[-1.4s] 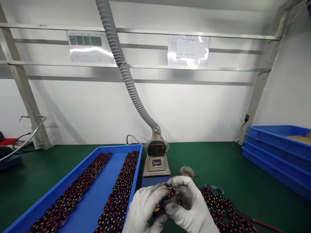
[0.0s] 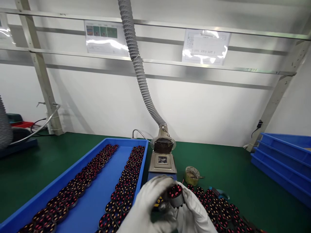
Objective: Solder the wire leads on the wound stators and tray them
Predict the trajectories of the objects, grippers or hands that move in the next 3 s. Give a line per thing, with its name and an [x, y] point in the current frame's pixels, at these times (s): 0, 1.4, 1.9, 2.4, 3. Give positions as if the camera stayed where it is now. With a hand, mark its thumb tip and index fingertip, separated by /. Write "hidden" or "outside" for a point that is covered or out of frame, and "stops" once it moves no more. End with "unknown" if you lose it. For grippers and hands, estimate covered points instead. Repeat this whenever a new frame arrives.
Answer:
black stator with red windings: [175, 195] [171, 200] [171, 199] [162, 200] [167, 202]
left hand: [167, 208]/[172, 182] [167, 189]/[165, 193] [164, 197]/[166, 197] [158, 185]/[159, 183] [159, 186]/[153, 176]
right hand: [182, 190]/[176, 184] [180, 192]/[173, 189] [174, 194]/[165, 186] [168, 204]/[165, 200] [169, 208]/[174, 201]

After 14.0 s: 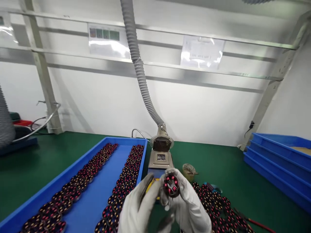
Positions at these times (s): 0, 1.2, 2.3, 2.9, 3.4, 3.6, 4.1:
black stator with red windings: [171, 184] [172, 175] [163, 183] [158, 183] [165, 180] [163, 179] [156, 182]
left hand: [167, 204]/[161, 179] [167, 191]/[170, 176] [161, 189]/[166, 182] [149, 175]/[151, 176] [153, 181]/[153, 171] [164, 193]/[165, 176] [144, 176]/[150, 179]
right hand: [176, 181]/[165, 170] [170, 183]/[166, 172] [169, 178]/[162, 178] [166, 184]/[159, 178] [173, 177]/[161, 176] [173, 178]/[160, 177] [170, 179]/[160, 180]

